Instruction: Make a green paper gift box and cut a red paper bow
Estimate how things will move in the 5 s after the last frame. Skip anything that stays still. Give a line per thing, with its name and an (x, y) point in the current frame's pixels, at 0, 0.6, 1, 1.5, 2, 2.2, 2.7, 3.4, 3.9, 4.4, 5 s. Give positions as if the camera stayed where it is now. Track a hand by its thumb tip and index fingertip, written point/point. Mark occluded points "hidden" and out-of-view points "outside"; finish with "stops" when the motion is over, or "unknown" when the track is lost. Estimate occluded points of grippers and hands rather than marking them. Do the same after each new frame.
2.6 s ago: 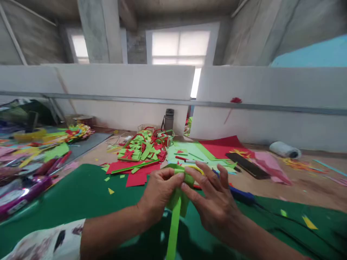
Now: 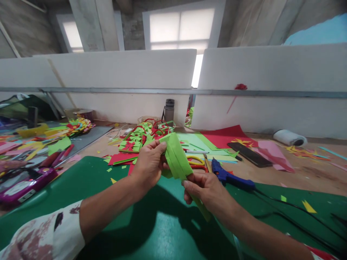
green folded paper with strips: (177, 160) (180, 153) (181, 151) (185, 149) (200, 159) (200, 158) (202, 166) (205, 180) (204, 183) (187, 160) (173, 155)
left hand: (171, 142)/(170, 142) (171, 138)/(170, 140) (173, 139)/(173, 141) (185, 147)/(185, 151) (204, 167)/(204, 177) (203, 166)/(202, 177) (200, 176)/(199, 184) (206, 187)/(195, 194) (201, 193)/(192, 198) (192, 170)/(185, 176) (180, 160)/(171, 166)
right hand: (182, 182)/(187, 196) (187, 175)/(185, 169) (188, 171)/(188, 176) (207, 153)/(209, 153) (215, 160)/(212, 164) (213, 159)/(211, 162) (216, 158)/(215, 165) (213, 154)/(213, 162) (208, 157)/(211, 169) (210, 148)/(208, 146) (184, 175)/(193, 194)

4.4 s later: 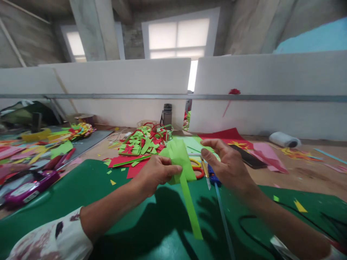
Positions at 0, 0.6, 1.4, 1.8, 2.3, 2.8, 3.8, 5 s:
green folded paper with strips: (180, 161) (168, 156) (163, 159) (151, 149) (142, 141) (134, 128) (164, 128) (166, 130)
scissors with red and yellow handles: (193, 168) (193, 168) (193, 168) (184, 164) (177, 167) (183, 169) (190, 167) (192, 168)
left hand: (185, 170)/(178, 176) (174, 160)/(166, 167) (173, 170)/(166, 170) (162, 158)/(154, 158) (152, 148)/(145, 148) (139, 127)/(141, 128) (175, 129)/(168, 133) (178, 133)/(173, 134)
right hand: (200, 149)/(200, 148) (178, 175)/(186, 193) (183, 185)/(187, 196) (189, 171)/(188, 177) (186, 169)/(179, 161) (180, 169)/(180, 172) (181, 164)/(180, 164) (181, 165)/(183, 165)

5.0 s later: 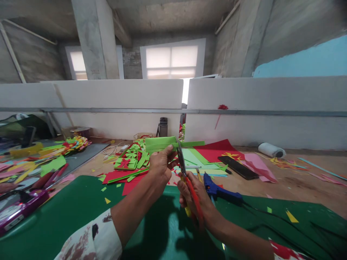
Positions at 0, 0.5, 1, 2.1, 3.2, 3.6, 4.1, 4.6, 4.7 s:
green folded paper with strips: (162, 144) (162, 144) (162, 144) (164, 173) (164, 185) (164, 186) (165, 189) stops
scissors with red and yellow handles: (187, 181) (187, 183) (188, 184) (174, 201) (169, 205) stops
left hand: (173, 147)/(168, 148) (173, 147)/(169, 148) (173, 148)/(170, 148) (168, 185)/(168, 178) (172, 194)/(171, 182) (172, 193)/(171, 184) (172, 196)/(172, 187) (175, 195)/(172, 186) (175, 195)/(172, 185)
right hand: (176, 179)/(178, 179) (177, 181)/(179, 182) (178, 181)/(180, 182) (176, 186)/(173, 183) (183, 203)/(173, 197) (182, 206)/(173, 200) (182, 207)/(175, 200) (183, 206)/(176, 200) (183, 206)/(174, 198)

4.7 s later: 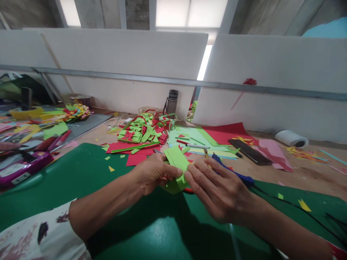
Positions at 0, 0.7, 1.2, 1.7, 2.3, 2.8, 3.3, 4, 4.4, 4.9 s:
green folded paper with strips: (177, 168) (179, 167) (179, 170) (178, 176) (178, 177) (177, 179) (181, 196) (184, 194) (185, 194) (184, 197)
left hand: (188, 175)/(183, 164) (189, 174)/(185, 166) (167, 154)/(174, 147) unknown
right hand: (196, 187)/(186, 178) (199, 188)/(187, 180) (215, 192)/(194, 178) (206, 189)/(192, 182) (212, 200)/(190, 186) (216, 204)/(189, 187) (211, 196)/(192, 186) (200, 170)/(198, 177) (205, 175)/(198, 184) (205, 178)/(197, 184)

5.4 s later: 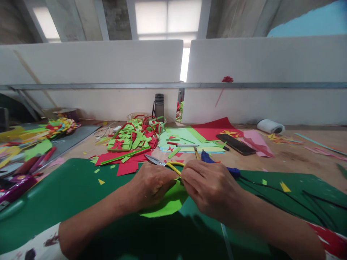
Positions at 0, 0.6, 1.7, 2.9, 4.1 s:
left hand: (173, 180)/(174, 187) (173, 180)/(181, 180) (173, 183)/(182, 182) (168, 182)/(180, 184) (170, 178)/(174, 172)

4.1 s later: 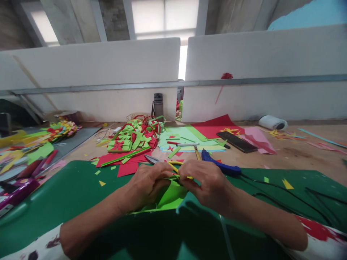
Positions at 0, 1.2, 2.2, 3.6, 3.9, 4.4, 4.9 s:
green folded paper with strips: (169, 195) (167, 193) (169, 198) (167, 197) (164, 202) stops
left hand: (169, 178)/(172, 172) (167, 177)/(168, 178) (170, 180)/(172, 179) (165, 178)/(172, 180) (167, 180)/(175, 182) (168, 181)/(175, 182) unknown
right hand: (181, 176)/(183, 186) (183, 178)/(175, 185) (179, 179)/(171, 179) (179, 178)/(172, 184) (177, 181)/(173, 185) (180, 179)/(172, 184) (182, 180)/(174, 186)

